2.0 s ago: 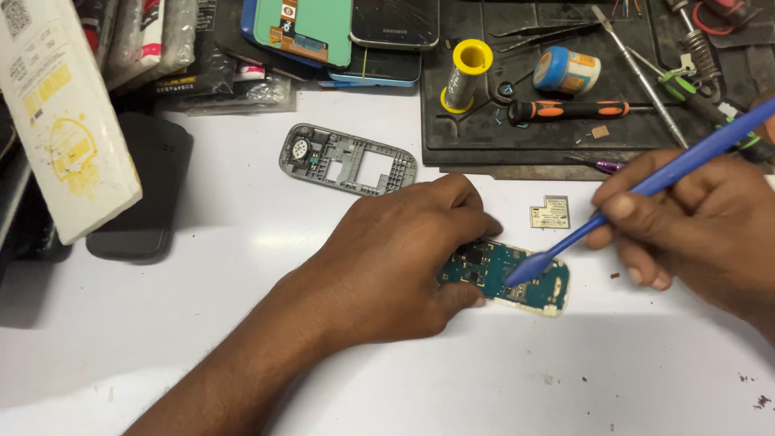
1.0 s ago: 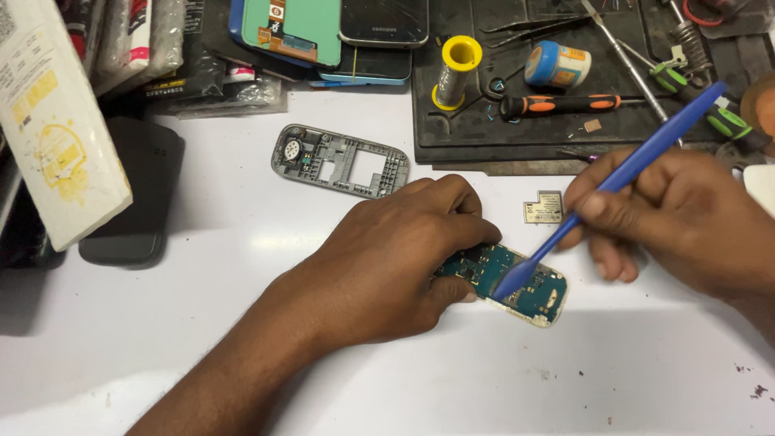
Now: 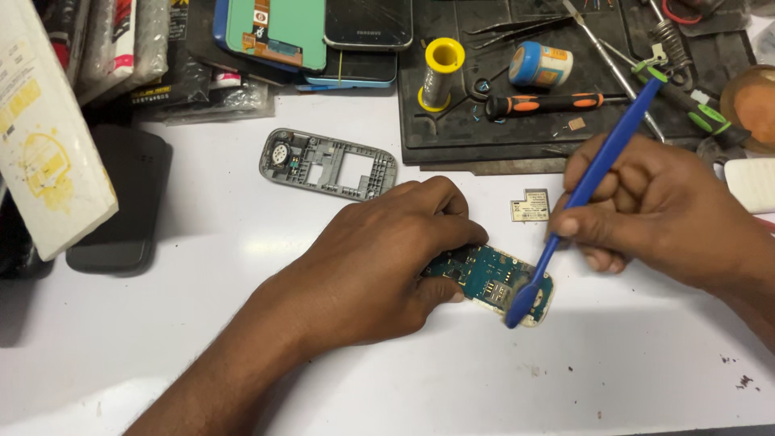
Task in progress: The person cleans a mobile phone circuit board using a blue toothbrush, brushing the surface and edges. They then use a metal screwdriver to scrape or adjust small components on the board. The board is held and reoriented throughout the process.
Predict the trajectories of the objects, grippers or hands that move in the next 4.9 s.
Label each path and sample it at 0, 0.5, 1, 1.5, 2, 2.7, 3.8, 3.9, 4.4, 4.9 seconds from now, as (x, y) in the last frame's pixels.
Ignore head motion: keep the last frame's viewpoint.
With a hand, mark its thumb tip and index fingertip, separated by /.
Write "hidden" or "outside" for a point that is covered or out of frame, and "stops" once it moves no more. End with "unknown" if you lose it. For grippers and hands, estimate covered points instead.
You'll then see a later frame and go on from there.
teal phone circuit board: (484, 277) (484, 277) (481, 275) (483, 278) (483, 278) (485, 280) (478, 270) (476, 264) (467, 256) (466, 256)
blue toothbrush: (587, 191) (605, 180) (622, 163) (613, 153) (591, 171) (610, 150) (660, 150) (657, 149) (642, 211) (626, 215)
left hand: (454, 302)/(477, 249) (456, 300)/(478, 247) (459, 303)/(480, 244) (453, 305)/(474, 250) (455, 306)/(474, 248) (454, 303)/(477, 251) (452, 307)/(454, 248) (462, 311)/(447, 241) (467, 298)/(453, 227) (463, 297)/(450, 240)
right hand: (569, 220)/(573, 189) (584, 209)/(592, 187) (592, 175)/(600, 158) (594, 168)/(606, 151) (568, 185)/(580, 170) (569, 174)/(587, 166) (645, 144)/(669, 150) (662, 136)/(694, 145) (648, 197)/(689, 202) (633, 210)/(656, 207)

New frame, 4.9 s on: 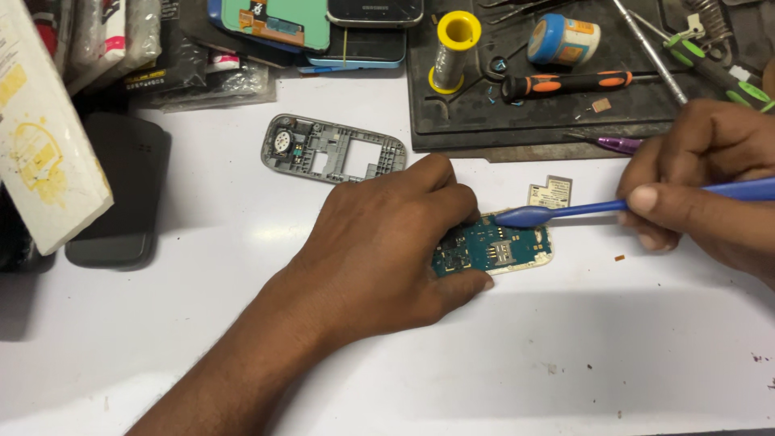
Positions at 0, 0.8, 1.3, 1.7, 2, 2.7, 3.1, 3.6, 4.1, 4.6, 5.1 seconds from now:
teal phone circuit board: (478, 247) (477, 246) (463, 227) (464, 216) (456, 196) (478, 177) (476, 212) (479, 217) stops
blue toothbrush: (648, 202) (664, 198) (700, 98) (698, 156) (696, 106) (617, 160) (590, 197) (578, 205) (574, 206) (580, 197) (566, 231)
left hand: (475, 289)/(461, 231) (473, 289)/(456, 232) (454, 257)/(443, 209) (446, 237)/(450, 210) (464, 214)/(441, 185) (485, 207)/(464, 175) (504, 232)/(476, 109) (504, 236)/(482, 124) (505, 234)/(485, 126) (508, 280)/(485, 120) (500, 275)/(479, 118)
right hand: (655, 198)/(681, 194) (660, 187)/(708, 189) (765, 117)/(722, 115) (706, 192)/(661, 133) (686, 183)/(658, 157) (631, 188)/(639, 160) (607, 219)/(597, 188) (585, 231)/(580, 200) (580, 231)/(576, 201) (579, 224)/(584, 190) (574, 253)/(568, 223)

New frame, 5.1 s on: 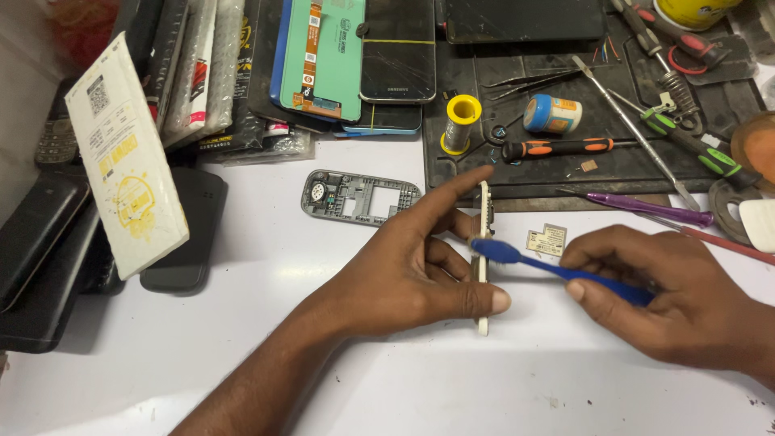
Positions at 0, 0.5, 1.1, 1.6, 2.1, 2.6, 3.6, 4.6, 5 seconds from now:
teal phone circuit board: (483, 259) (486, 260) (475, 239) (449, 212) (447, 212) (443, 210) (436, 205) (436, 202) (443, 213)
blue toothbrush: (574, 275) (575, 262) (567, 287) (568, 263) (567, 289) (571, 249) (572, 259) (568, 285) (569, 251)
left hand: (504, 311)/(486, 171) (504, 313)/(493, 174) (483, 280)/(466, 151) (466, 261)/(448, 149) (472, 262)/(447, 160) (468, 258)/(441, 159) (463, 251)/(435, 163) (467, 255)/(435, 163) (475, 263)/(448, 163)
right hand: (583, 297)/(576, 268) (573, 285)/(576, 255) (573, 308)/(562, 277) (571, 287)/(564, 253) (572, 311)/(563, 279) (576, 275)/(574, 240) (572, 281)/(575, 252) (572, 309)/(566, 274) (572, 276)/(575, 244)

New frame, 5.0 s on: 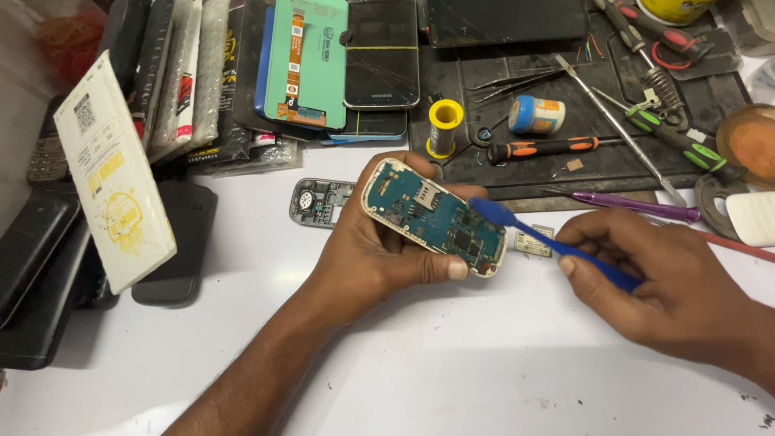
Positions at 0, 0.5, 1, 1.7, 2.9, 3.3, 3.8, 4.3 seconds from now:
teal phone circuit board: (434, 217) (471, 247) (463, 267) (471, 274) (494, 295) stops
blue toothbrush: (564, 249) (580, 213) (578, 218) (601, 217) (585, 280) (586, 266) (588, 239) (587, 245)
left hand: (467, 266)/(437, 167) (465, 276)/(452, 170) (448, 305)/(414, 255) (476, 337)/(447, 196) (489, 376)/(497, 188) (485, 377)/(494, 188) (481, 374)/(490, 189) (484, 371)/(493, 175)
right hand: (567, 275)/(569, 242) (587, 238)/(589, 207) (586, 241)/(583, 208) (603, 234)/(598, 206) (581, 297)/(572, 272) (585, 281)/(577, 258) (582, 258)/(583, 235) (578, 260)/(582, 240)

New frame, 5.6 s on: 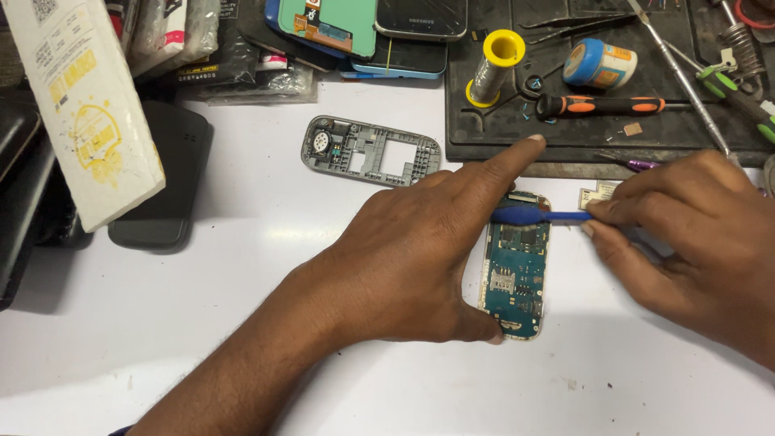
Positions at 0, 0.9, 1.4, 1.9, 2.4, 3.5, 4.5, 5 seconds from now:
teal phone circuit board: (515, 265) (516, 266) (517, 268) (516, 265) (516, 267) (514, 268) (513, 270) (527, 278)
blue toothbrush: (608, 217) (640, 205) (636, 208) (612, 213) (612, 242) (633, 236) (586, 287) (615, 298)
left hand: (494, 346)/(527, 136) (496, 347)/(528, 140) (500, 346)/(531, 140) (496, 341)/(532, 138) (496, 346)/(533, 141) (493, 347)/(524, 156) (463, 355)/(520, 191) (497, 330)/(535, 176)
right hand: (596, 241)/(606, 222) (640, 227)/(648, 208) (632, 227)/(641, 205) (591, 225)/(601, 206) (606, 263)/(609, 241) (619, 248)/(629, 233) (583, 302)/(580, 284) (615, 310)/(607, 291)

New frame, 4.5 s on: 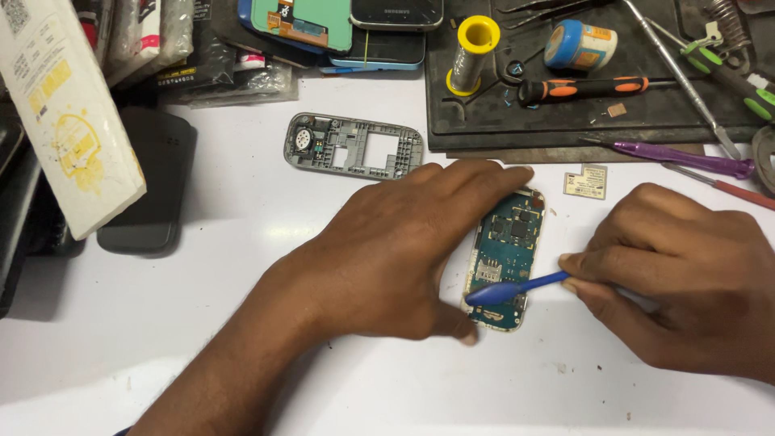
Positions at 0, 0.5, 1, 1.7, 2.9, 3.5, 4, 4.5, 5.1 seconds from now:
teal phone circuit board: (505, 258) (519, 265) (514, 268) (516, 264) (512, 262) (509, 263) (511, 263) (511, 272) (527, 262)
blue toothbrush: (581, 271) (611, 281) (593, 283) (645, 301) (602, 306) (628, 279) (659, 295) (636, 270) (704, 276)
left hand: (459, 344)/(509, 178) (492, 318)/(522, 163) (499, 309)/(502, 196) (501, 299)/(504, 185) (502, 301)/(506, 182) (493, 301)/(501, 187) (495, 298)/(502, 184) (495, 313)/(502, 187) (523, 310)/(497, 242)
right hand: (579, 286)/(575, 269) (612, 293)/(603, 275) (595, 298)/(589, 281) (640, 326)/(634, 297) (597, 327)/(593, 306) (621, 303)/(622, 283) (645, 309)/(644, 290) (631, 283)/(635, 264) (685, 294)/(696, 280)

